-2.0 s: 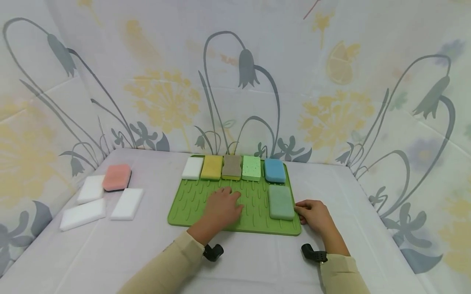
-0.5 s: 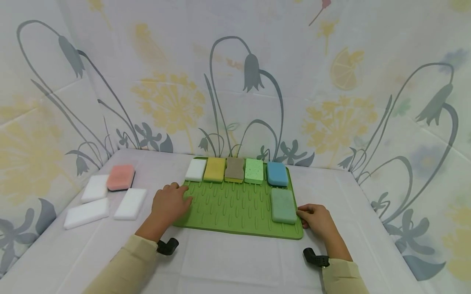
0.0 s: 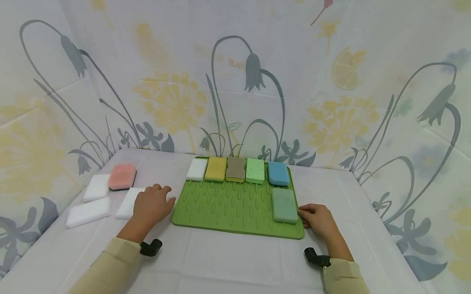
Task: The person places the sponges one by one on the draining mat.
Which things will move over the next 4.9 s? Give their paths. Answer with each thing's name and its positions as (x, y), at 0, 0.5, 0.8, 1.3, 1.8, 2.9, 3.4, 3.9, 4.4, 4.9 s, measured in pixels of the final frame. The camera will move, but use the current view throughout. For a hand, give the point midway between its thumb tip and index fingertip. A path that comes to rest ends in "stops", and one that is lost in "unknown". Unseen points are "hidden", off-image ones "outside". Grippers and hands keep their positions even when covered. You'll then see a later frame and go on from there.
white rectangular sponge: (130, 203) (130, 203) (130, 203) (130, 203) (136, 198) (152, 193) (170, 191) (185, 191) (200, 192) (213, 192)
left hand: (174, 194) (160, 194) (153, 197) (146, 203) (142, 204) (161, 197) (176, 194) (191, 194) (207, 195) (220, 195)

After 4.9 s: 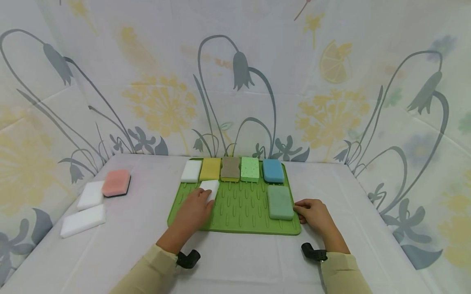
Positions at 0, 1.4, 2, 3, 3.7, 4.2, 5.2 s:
white rectangular sponge: (207, 193) (240, 195) (248, 196) (250, 197) stops
left hand: (215, 196) (248, 197) (257, 202) (261, 205) (240, 196) (220, 190) (174, 181)

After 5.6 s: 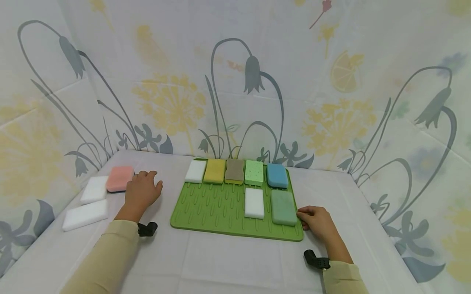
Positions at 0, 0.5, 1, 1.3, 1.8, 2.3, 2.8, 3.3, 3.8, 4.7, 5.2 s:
pink sponge with dark scouring pad: (120, 179) (120, 179) (121, 177) (122, 176) (121, 177) (123, 178) (131, 176) (141, 176) (154, 178) (182, 181) (196, 184)
left hand: (161, 177) (145, 174) (136, 175) (133, 178) (132, 178) (135, 178) (141, 177) (150, 176) (161, 179) (188, 183) (202, 186)

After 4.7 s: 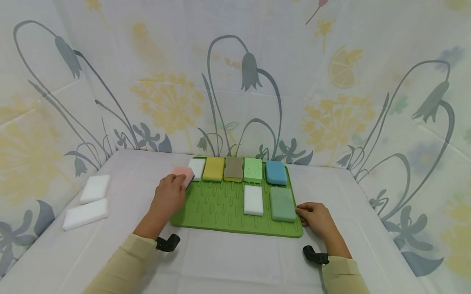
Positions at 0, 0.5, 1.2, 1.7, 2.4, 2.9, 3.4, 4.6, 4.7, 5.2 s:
pink sponge with dark scouring pad: (180, 179) (194, 181) (210, 184) (220, 187) (228, 191) (231, 194) stops
left hand: (187, 181) (201, 184) (217, 187) (226, 189) (238, 196) (243, 201) (242, 202) (220, 194) (216, 193) (197, 191)

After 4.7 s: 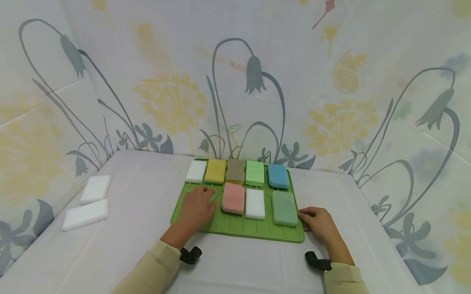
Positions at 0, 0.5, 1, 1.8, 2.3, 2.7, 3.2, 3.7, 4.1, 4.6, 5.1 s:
white rectangular sponge: (85, 215) (85, 215) (85, 215) (85, 215) (85, 215) (87, 214) (88, 213) (90, 213) (90, 213) (101, 210) (118, 206)
left hand: (218, 196) (198, 193) (175, 193) (145, 193) (125, 196) (112, 200) (106, 206) (100, 209) (100, 210) (108, 208) (125, 204)

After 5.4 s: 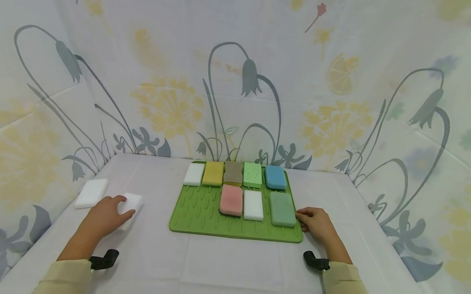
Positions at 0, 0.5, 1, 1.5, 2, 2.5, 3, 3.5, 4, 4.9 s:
white rectangular sponge: (127, 209) (141, 208) (154, 205) (170, 203) (186, 202) (197, 201) (207, 200) (210, 200) stops
left hand: (131, 207) (146, 204) (159, 201) (173, 198) (189, 196) (200, 196) (209, 194) (214, 199) (216, 200) (212, 196)

